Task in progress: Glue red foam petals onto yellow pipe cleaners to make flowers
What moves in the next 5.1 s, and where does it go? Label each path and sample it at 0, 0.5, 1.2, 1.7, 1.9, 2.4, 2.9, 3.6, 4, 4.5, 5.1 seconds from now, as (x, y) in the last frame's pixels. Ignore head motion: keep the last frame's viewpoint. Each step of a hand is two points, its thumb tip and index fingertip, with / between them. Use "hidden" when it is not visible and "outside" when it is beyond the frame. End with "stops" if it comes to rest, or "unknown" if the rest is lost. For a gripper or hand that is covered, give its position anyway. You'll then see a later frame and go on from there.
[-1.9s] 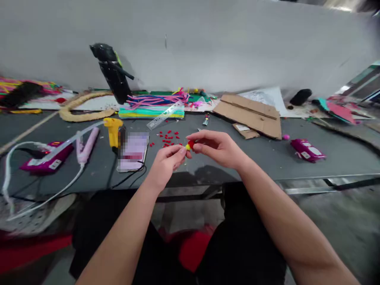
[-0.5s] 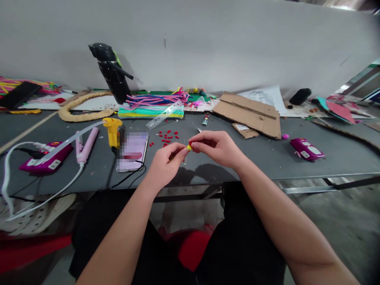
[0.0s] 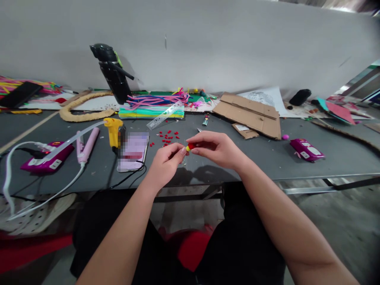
red foam flower on yellow pipe cleaner: (189, 147) (189, 147) (186, 144) (187, 141) (184, 141) (187, 142) (187, 142) (188, 142) (189, 143) (187, 141) (183, 139)
left hand: (178, 152)/(177, 161) (179, 152)/(180, 155) (177, 150)/(174, 148) (175, 148)/(175, 147) (173, 148)/(175, 148) (176, 150)/(178, 154) (177, 150)/(179, 153) (178, 150)/(180, 152) (178, 151)/(179, 154) (177, 150)/(178, 152) (175, 147)/(176, 148)
right hand: (185, 155)/(178, 146) (185, 158)/(178, 140) (179, 156)/(180, 144) (176, 156)/(177, 144) (180, 153)/(177, 138) (182, 151)/(176, 139) (182, 148)/(176, 141) (186, 144)/(179, 139) (186, 144)/(180, 143) (186, 142)/(181, 140) (182, 150)/(174, 141)

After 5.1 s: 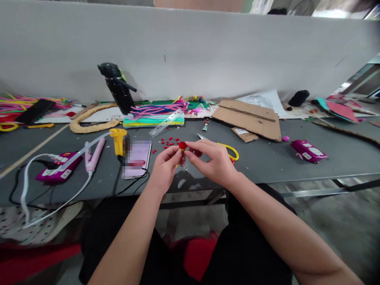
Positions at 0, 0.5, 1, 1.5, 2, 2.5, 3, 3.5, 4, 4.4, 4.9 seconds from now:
red foam flower on yellow pipe cleaner: (182, 146) (183, 148) (184, 149) (185, 150) (187, 150) (187, 153) stops
left hand: (175, 154)/(175, 155) (174, 155)/(172, 152) (176, 155)/(174, 154) (171, 157)/(175, 155) (172, 157)/(174, 156) (174, 158)/(175, 161) (174, 159)/(175, 162) (176, 160)/(176, 167) (177, 161)/(176, 167) (179, 162)/(179, 163) (178, 161)/(178, 164)
right hand: (180, 157)/(173, 149) (176, 160)/(175, 145) (177, 158)/(174, 150) (178, 156)/(175, 153) (178, 161)/(174, 150) (182, 162)/(174, 155) (179, 166)/(173, 155) (183, 164)/(174, 159) (182, 167)/(174, 157) (182, 163)/(177, 160) (182, 163)/(176, 157)

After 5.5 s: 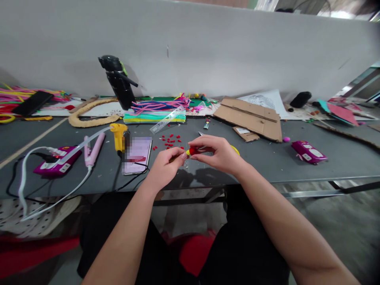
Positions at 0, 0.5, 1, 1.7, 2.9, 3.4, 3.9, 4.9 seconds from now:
red foam flower on yellow pipe cleaner: (190, 151) (189, 154) (188, 155) (181, 146) (184, 148) (176, 143) (169, 139) (174, 143)
left hand: (180, 158)/(178, 164) (180, 158)/(178, 165) (179, 158)/(176, 167) (171, 151)/(170, 159) (174, 153)/(170, 160) (165, 149)/(166, 155) (158, 147)/(159, 151) (173, 153)/(170, 158)
right hand: (185, 161)/(178, 149) (184, 160)/(180, 158) (185, 162)/(178, 157) (264, 158)/(206, 148) (273, 187)/(206, 174) (206, 132)/(207, 145) (174, 156)/(175, 155) (174, 157)/(176, 152)

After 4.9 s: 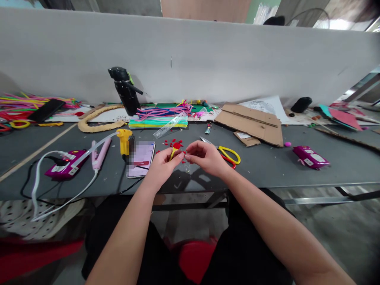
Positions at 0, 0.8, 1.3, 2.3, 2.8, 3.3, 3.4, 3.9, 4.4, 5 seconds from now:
red foam flower on yellow pipe cleaner: (176, 148) (181, 150) (181, 150) (174, 147) (151, 132) (154, 140) (161, 142) (168, 140) (170, 133) (133, 155)
yellow hot glue gun: (124, 139) (124, 139) (124, 139) (124, 139) (127, 129) (129, 120) (129, 119) (219, 124) (208, 141) (237, 167)
left hand: (175, 157)/(172, 162) (177, 157)/(173, 165) (178, 157)/(174, 165) (172, 156)/(169, 163) (150, 143)/(148, 154) (147, 149)/(149, 160) (154, 153)/(158, 163) (164, 149)/(161, 156) (164, 142)/(159, 148) (129, 166)/(124, 172)
right hand: (176, 162)/(178, 157) (178, 157)/(178, 160) (178, 156)/(179, 160) (176, 148)/(175, 156) unknown

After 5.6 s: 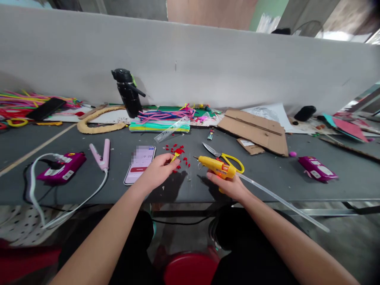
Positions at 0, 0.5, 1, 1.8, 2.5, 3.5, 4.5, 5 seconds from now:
yellow hot glue gun: (218, 168) (200, 162) (195, 163) (194, 163) (194, 163) (196, 163) (206, 153) (206, 156)
right hand: (199, 178)/(201, 181) (189, 175)/(193, 180) (184, 172)/(190, 177) (183, 173)/(190, 176) (184, 172)/(189, 176) (185, 171)/(189, 176) (192, 159)/(200, 163) (196, 168)/(210, 169)

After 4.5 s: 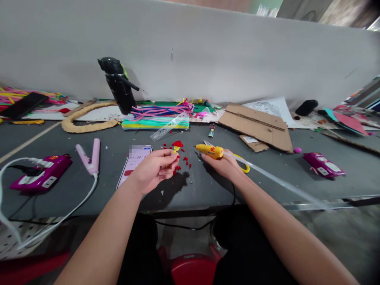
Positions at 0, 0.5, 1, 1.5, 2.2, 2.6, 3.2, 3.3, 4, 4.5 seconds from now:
red foam flower on yellow pipe cleaner: (177, 146) (178, 146) (178, 146) (187, 152) (189, 158) (188, 161) (189, 163) stops
left hand: (170, 160)/(166, 166) (173, 159)/(167, 166) (176, 157)/(170, 166) (184, 164)/(178, 172) (177, 164)/(176, 174) (179, 167)/(175, 176) (179, 170)/(176, 177) stops
right hand: (194, 159)/(203, 163) (199, 169)/(214, 169) (192, 187)/(207, 191) (187, 164)/(187, 170) (190, 166)/(190, 171) (190, 166)/(189, 170) (187, 164)/(187, 168) stops

